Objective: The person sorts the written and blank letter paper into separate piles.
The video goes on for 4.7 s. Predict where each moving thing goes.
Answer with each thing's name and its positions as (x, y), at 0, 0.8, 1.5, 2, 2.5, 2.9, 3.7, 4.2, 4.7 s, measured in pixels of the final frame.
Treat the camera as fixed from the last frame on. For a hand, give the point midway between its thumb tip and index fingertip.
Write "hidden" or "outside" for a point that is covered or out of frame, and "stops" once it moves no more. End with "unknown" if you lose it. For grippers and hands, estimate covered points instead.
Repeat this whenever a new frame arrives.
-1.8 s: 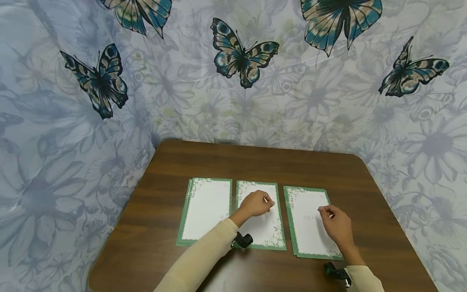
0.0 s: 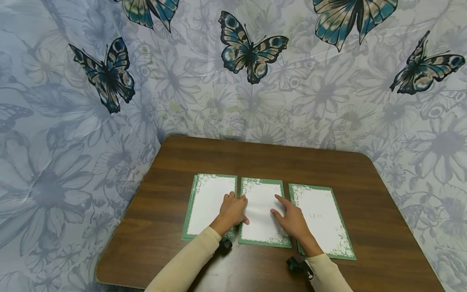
blank green-bordered letter paper: (263, 211) (263, 212) (260, 204) (246, 202) (235, 203) (230, 208) (228, 202) (216, 202) (212, 205)
left hand: (249, 213) (249, 212) (237, 195) (224, 189) (214, 189) (210, 192) (207, 189) (196, 189) (194, 191)
right hand: (274, 204) (282, 201) (279, 193) (269, 195) (259, 195) (254, 196) (249, 192) (240, 198) (235, 201)

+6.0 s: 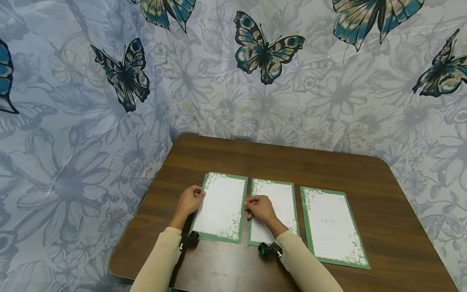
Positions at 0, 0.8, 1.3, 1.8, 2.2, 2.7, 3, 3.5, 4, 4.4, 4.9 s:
written green-bordered letter paper: (276, 211) (276, 211) (276, 211) (276, 211) (276, 211) (276, 211) (276, 211) (277, 214) (276, 213) (278, 211) (297, 213)
left hand: (202, 192) (200, 194) (215, 195) (256, 203) (266, 212) (265, 212) (265, 213) (265, 215) (264, 214) (263, 203) (274, 209)
right hand: (245, 204) (245, 204) (254, 202) (289, 207) (292, 216) (292, 216) (292, 217) (291, 204) (297, 202) (300, 205) (319, 209)

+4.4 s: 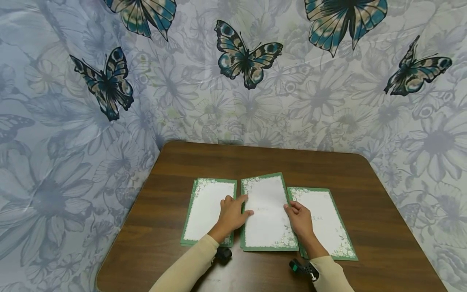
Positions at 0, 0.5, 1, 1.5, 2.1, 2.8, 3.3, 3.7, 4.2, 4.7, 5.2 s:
written green-bordered letter paper: (266, 212) (284, 212) (299, 215) (310, 215) (325, 218) (322, 221) stops
left hand: (251, 205) (262, 210) (276, 214) (285, 219) (301, 223) (299, 226) (297, 224) (296, 222) (282, 208) (256, 205) (252, 215)
right hand: (287, 204) (305, 206) (324, 214) (335, 214) (348, 215) (345, 218) (341, 220) (341, 220) (332, 213) (284, 215) (276, 217)

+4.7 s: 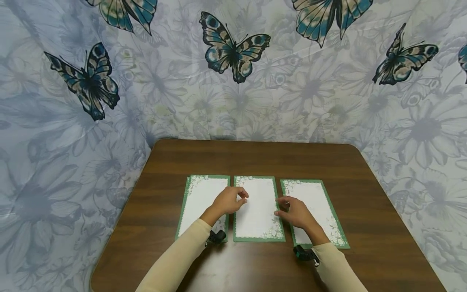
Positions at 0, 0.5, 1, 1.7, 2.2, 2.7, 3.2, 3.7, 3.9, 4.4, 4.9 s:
blank green-bordered letter paper: (258, 208) (258, 208) (253, 205) (255, 208) (256, 208) (257, 209) (253, 203) (249, 199) (249, 201) (239, 202) (224, 200)
left hand: (248, 200) (245, 210) (244, 212) (244, 212) (244, 212) (244, 212) (234, 198) (230, 198) (230, 197) (218, 197) (204, 197)
right hand: (276, 209) (269, 210) (267, 210) (279, 188) (277, 193) (273, 195) (272, 189) (269, 187) (271, 191) (261, 196) (245, 197)

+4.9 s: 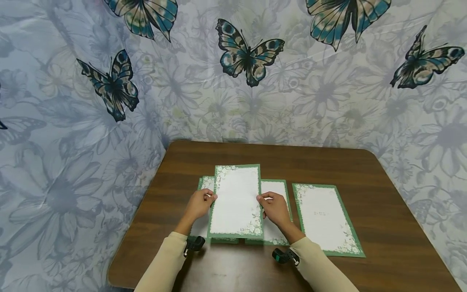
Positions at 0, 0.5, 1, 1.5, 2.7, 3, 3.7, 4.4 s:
blank green-bordered letter paper: (236, 201) (225, 203) (220, 206) stops
left hand: (216, 198) (205, 199) (200, 202) (199, 203) (196, 203) (195, 202) (231, 201) (258, 212)
right hand: (257, 199) (246, 202) (241, 205) (240, 209) (238, 210) (240, 208) (281, 205) (284, 214)

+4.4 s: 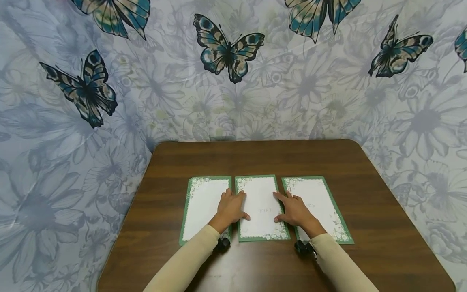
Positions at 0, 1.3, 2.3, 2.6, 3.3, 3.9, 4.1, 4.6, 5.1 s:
written green-bordered letter paper: (261, 207) (259, 206) (262, 208) (267, 207) (290, 202) (308, 203) (314, 204) (317, 208) (316, 211)
left hand: (248, 209) (247, 207) (246, 203) (246, 199) (266, 200) (286, 204) (290, 205) (296, 210) (294, 213)
right hand: (274, 208) (276, 199) (281, 192) (287, 192) (309, 197) (330, 196) (333, 198) (340, 202) (336, 205)

